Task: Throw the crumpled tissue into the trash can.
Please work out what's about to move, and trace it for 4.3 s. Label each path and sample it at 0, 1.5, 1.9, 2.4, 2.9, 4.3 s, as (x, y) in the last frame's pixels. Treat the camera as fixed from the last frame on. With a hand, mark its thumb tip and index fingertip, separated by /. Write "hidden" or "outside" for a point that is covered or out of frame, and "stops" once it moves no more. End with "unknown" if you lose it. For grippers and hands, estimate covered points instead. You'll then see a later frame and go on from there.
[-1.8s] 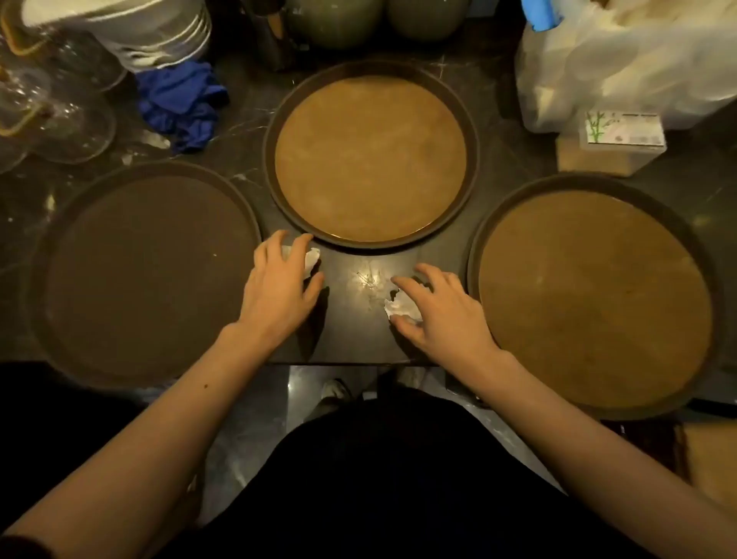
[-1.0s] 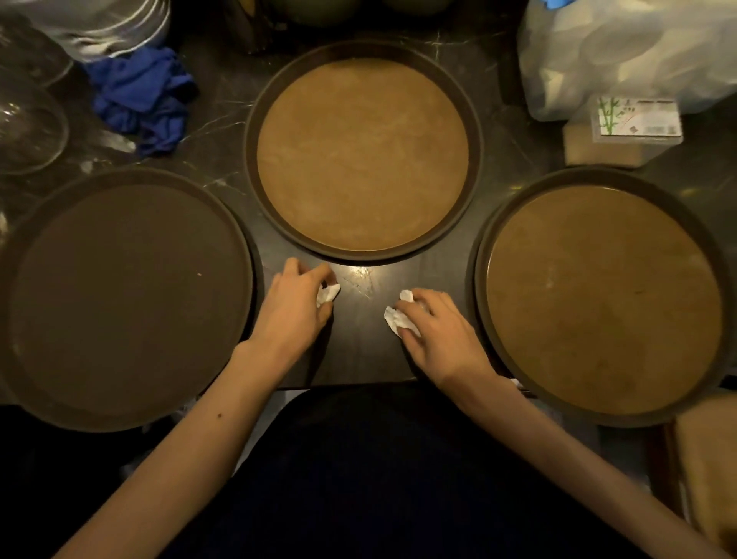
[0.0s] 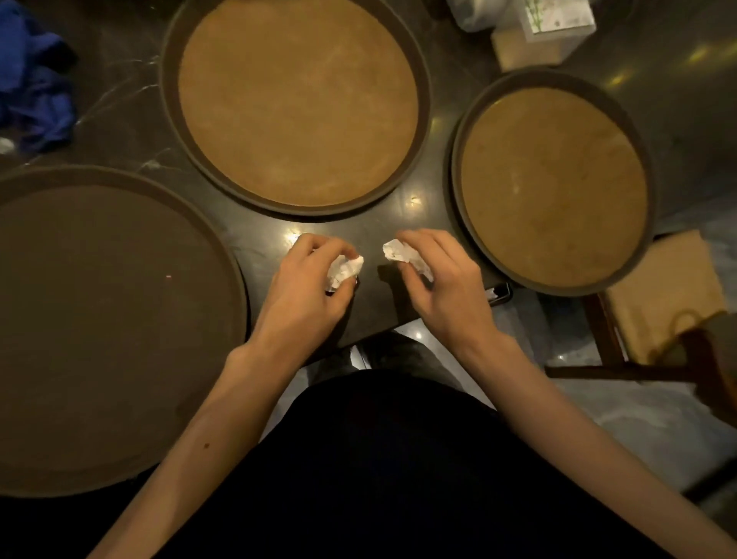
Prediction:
crumpled white tissue: (343, 271) outside outside outside (705, 396) (482, 305)
crumpled white tissue: (405, 256) outside outside outside (736, 379) (504, 295)
left hand: (353, 275)/(355, 256) outside outside outside (711, 398)/(706, 380) (489, 307)/(480, 299)
right hand: (408, 263)/(402, 240) outside outside outside outside/(731, 372) (505, 295)/(502, 286)

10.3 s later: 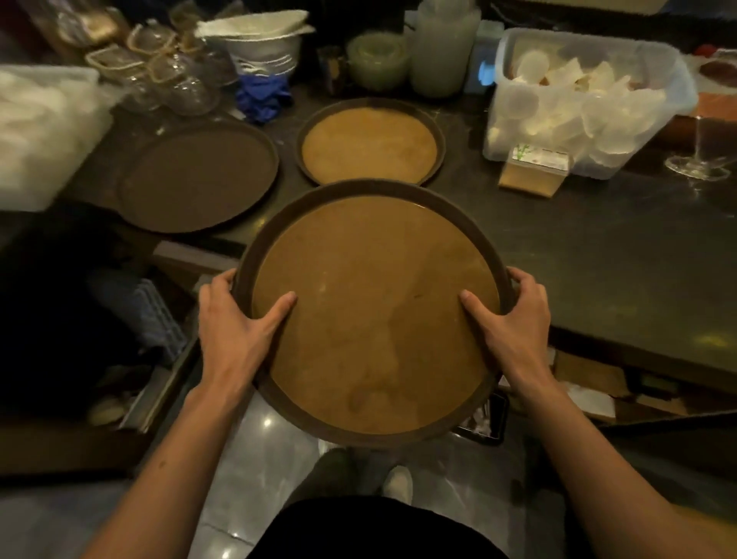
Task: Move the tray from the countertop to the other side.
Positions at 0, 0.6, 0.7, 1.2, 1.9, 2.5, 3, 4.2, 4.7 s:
round tray with brown liner: (375, 313) (148, 314) (121, 308) (141, 257) (196, 186) (198, 179) (200, 181) (193, 177) (193, 177)
left hand: (288, 293)/(231, 267) (35, 314)/outside (14, 306)/outside (58, 247)/(8, 236) (131, 175)/(93, 171) (147, 172)/(118, 165) (150, 176)/(120, 166) (150, 174)/(134, 160) (246, 174)/(244, 158)
right hand: (458, 288)/(500, 262) (227, 265)/(270, 231) (205, 262)/(249, 229) (214, 219)/(253, 196) (252, 161)/(286, 150) (246, 158)/(280, 151) (250, 162)/(283, 155) (258, 172)/(279, 160) (322, 184)/(345, 165)

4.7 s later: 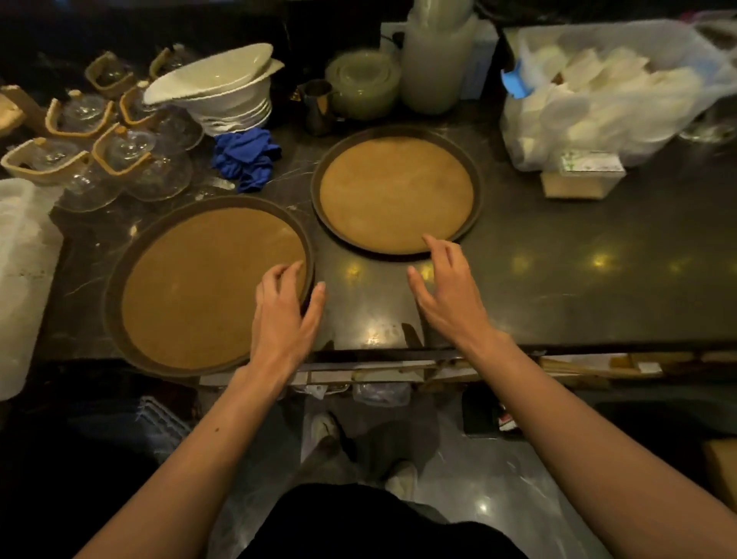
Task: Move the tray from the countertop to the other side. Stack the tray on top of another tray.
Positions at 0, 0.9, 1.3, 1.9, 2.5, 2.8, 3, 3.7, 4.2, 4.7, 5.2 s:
round tray with tan liner: (396, 191) (396, 191) (396, 189) (398, 193) (408, 230) (379, 261) (337, 282) (223, 318) (225, 287) (216, 280) (218, 283)
left hand: (319, 283)/(298, 259) (356, 203)/(340, 186) (351, 194)/(321, 173) (360, 188)/(314, 169) (358, 225)/(299, 205) (325, 262)/(260, 245) (273, 287)/(204, 272) (142, 338)/(72, 340) (152, 308)/(85, 309) (144, 295)/(83, 288) (144, 301)/(92, 294)
right hand: (411, 268)/(426, 236) (446, 192)/(463, 168) (459, 177)/(482, 157) (453, 177)/(481, 162) (475, 203)/(503, 182) (449, 223)/(473, 198) (407, 241)/(434, 211) (281, 262)/(308, 226) (280, 235)/(302, 207) (276, 235)/(301, 208) (276, 240)/(299, 211)

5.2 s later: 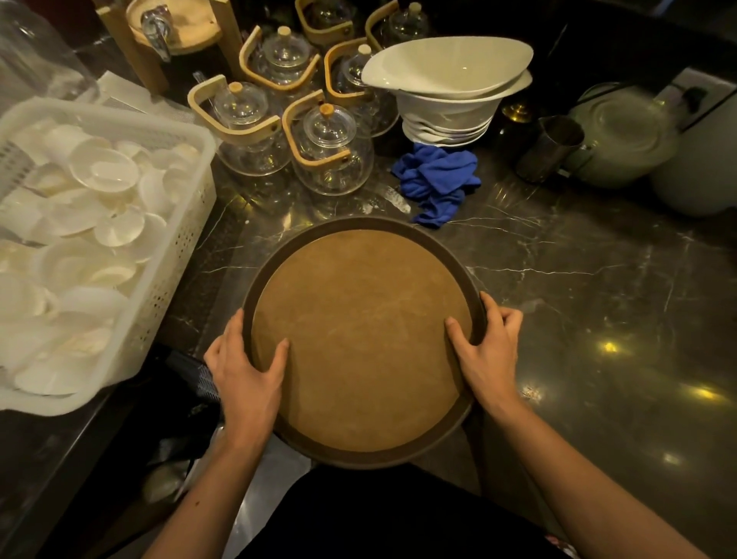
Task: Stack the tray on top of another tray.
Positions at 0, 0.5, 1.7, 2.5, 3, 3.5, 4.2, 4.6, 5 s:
round tray with tan liner: (363, 340) (362, 343) (360, 343) (352, 345) (369, 419) outside hidden hidden hidden
left hand: (287, 339)/(237, 308) (286, 341)/(245, 313) (300, 340)/(239, 300) (274, 340)/(218, 291) (266, 445)/(185, 397) outside unknown
right hand: (448, 319)/(484, 290) (449, 320)/(486, 289) (440, 334)/(489, 296) (450, 339)/(510, 296) (476, 372)/(525, 304) outside/(298, 449) unknown

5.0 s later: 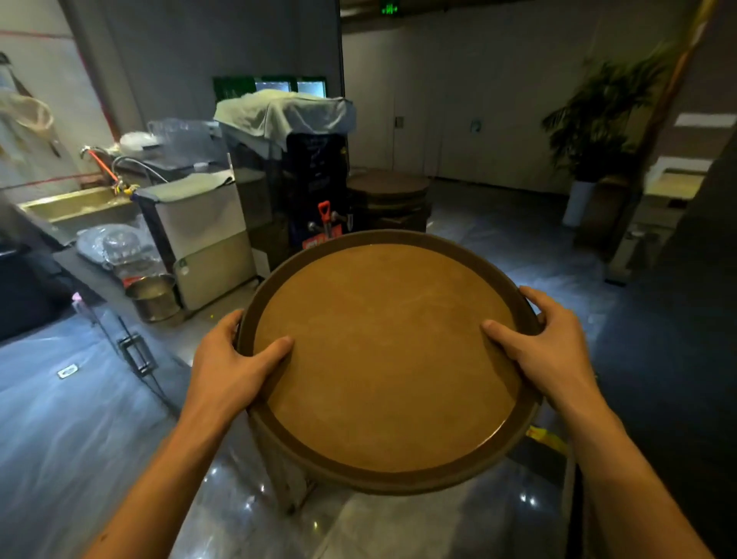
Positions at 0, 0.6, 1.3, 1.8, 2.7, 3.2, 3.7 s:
round tray with tan liner: (387, 358) (407, 197) (436, 172) (408, 173) (395, 182) (395, 181) (390, 176)
left hand: (292, 333)/(257, 301) (358, 186)/(345, 176) (398, 164)/(382, 161) (376, 176)/(366, 178) (370, 178)/(367, 187) (367, 179)/(366, 184) (377, 175)/(364, 178)
right hand: (484, 318)/(520, 278) (468, 185)/(499, 168) (465, 163)/(477, 152) (431, 163)/(439, 155) (407, 170)/(409, 167) (408, 169)/(407, 170) (421, 167)/(419, 174)

